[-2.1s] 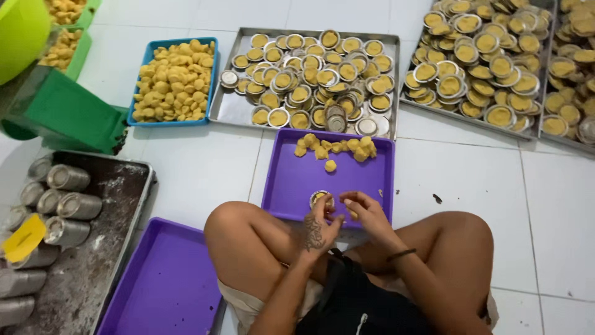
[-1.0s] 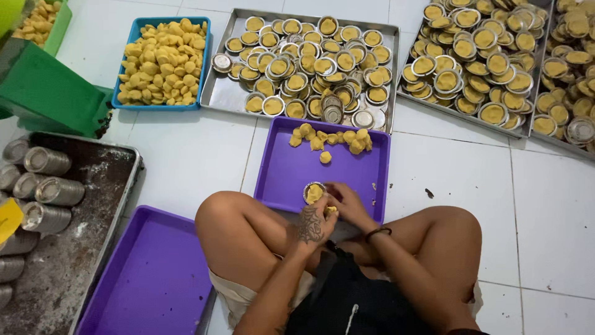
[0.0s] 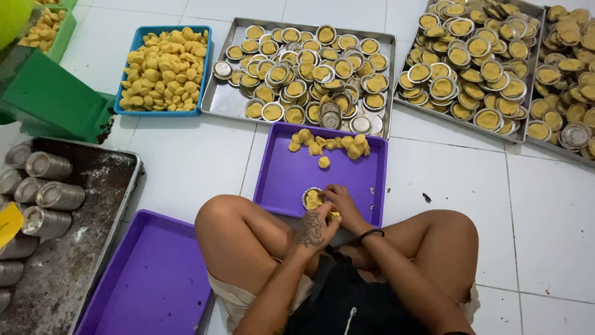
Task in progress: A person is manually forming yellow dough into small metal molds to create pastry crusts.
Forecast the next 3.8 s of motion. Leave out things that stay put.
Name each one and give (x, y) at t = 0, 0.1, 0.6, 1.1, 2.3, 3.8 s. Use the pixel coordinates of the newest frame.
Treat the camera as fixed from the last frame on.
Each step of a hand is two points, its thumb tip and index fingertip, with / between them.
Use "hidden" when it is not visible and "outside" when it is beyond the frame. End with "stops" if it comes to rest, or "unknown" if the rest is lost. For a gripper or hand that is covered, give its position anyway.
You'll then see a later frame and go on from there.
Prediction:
right hand: (321, 209)/(318, 195) (322, 209)/(319, 196) (324, 210)/(319, 196) (324, 209)/(319, 194) (326, 219)/(324, 205) (326, 236)/(327, 214)

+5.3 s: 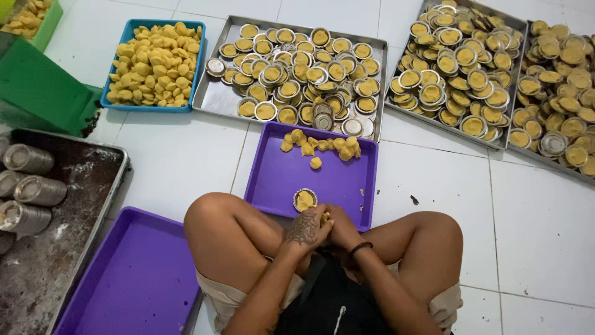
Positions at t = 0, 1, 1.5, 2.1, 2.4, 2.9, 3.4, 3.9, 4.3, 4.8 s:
yellow dough ball: (315, 163) (315, 163) (315, 163) (315, 163) (315, 163) (315, 163) (315, 163) (315, 163) (315, 163) (330, 180)
left hand: (332, 219)/(329, 213) (332, 220)/(328, 212) (333, 220)/(328, 213) (333, 222)/(329, 212) (333, 222)/(329, 211) (329, 215)/(326, 213) (332, 216)/(333, 213) (316, 191)/(316, 186) (314, 199)/(310, 199) (300, 180)/(307, 176)
right hand: (316, 226)/(317, 215) (315, 224)/(316, 213) (315, 224)/(318, 213) (316, 226)/(319, 215) (316, 222)/(317, 212) (328, 221)/(323, 204) (377, 292)/(371, 277) (342, 191)/(338, 185) (314, 179)/(319, 161) (325, 181)/(326, 174)

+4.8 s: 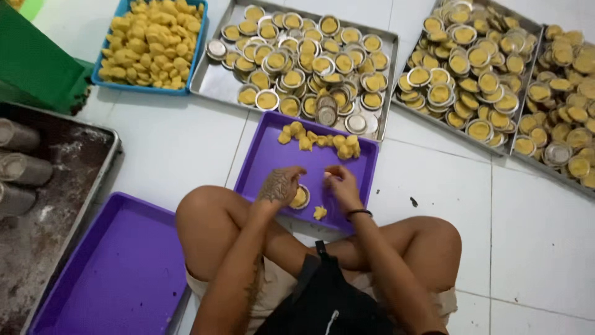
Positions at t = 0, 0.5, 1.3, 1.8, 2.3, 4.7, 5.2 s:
small metal mold filled with dough: (298, 196) (298, 196) (314, 206) (309, 192) hidden hidden hidden
yellow dough ball: (329, 175) (341, 210) (333, 192) (337, 195) (328, 200) (321, 195) (321, 195)
left hand: (299, 175)/(306, 171) (310, 182)/(311, 177) (319, 205)/(306, 189) (312, 179)/(304, 183) (161, 158)/(162, 151) (58, 182)/(47, 188) (70, 186)/(28, 191)
right hand: (325, 176)/(326, 169) (337, 197)/(333, 195) (332, 196)/(333, 184) (334, 197)/(337, 186) (323, 206)/(323, 191) unknown

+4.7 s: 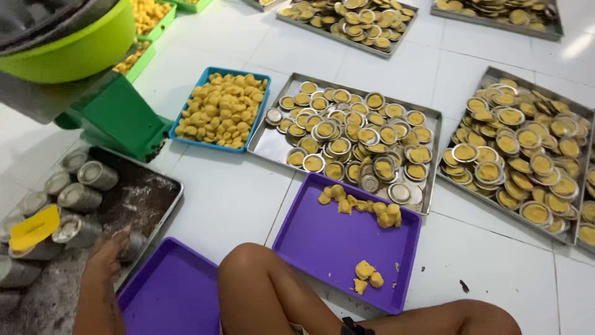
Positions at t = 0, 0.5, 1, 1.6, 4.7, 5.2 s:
stack of metal molds: (131, 247) (133, 245) (137, 234) (339, 236) (338, 264) (338, 264)
left hand: (128, 228)/(117, 231) (139, 234)/(104, 234) (145, 234)/(133, 219) (345, 240)/(345, 217) unknown

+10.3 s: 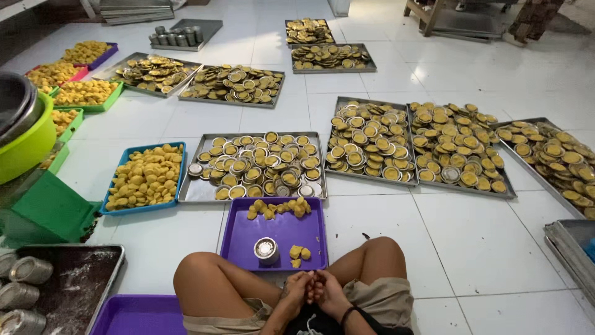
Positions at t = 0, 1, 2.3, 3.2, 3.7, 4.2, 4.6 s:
handful of yellow dough pieces: (259, 208) (259, 208) (267, 210) (306, 252) (313, 260) (310, 262) (315, 257)
small empty metal mold: hidden hidden hidden (269, 241) (273, 241) (301, 244) (300, 247)
left hand: (313, 271)/(312, 280) (290, 240)/(290, 244) (275, 212)/(270, 211) (305, 249)/(299, 244) (277, 242)/(273, 240) (305, 255)/(302, 250) (292, 237)/(288, 238)
right hand: (316, 268)/(316, 277) (326, 241)/(322, 246) (319, 240)/(313, 244) (309, 250)/(308, 246) (309, 251)/(306, 246) (304, 245)/(301, 252) (315, 245)/(311, 241)

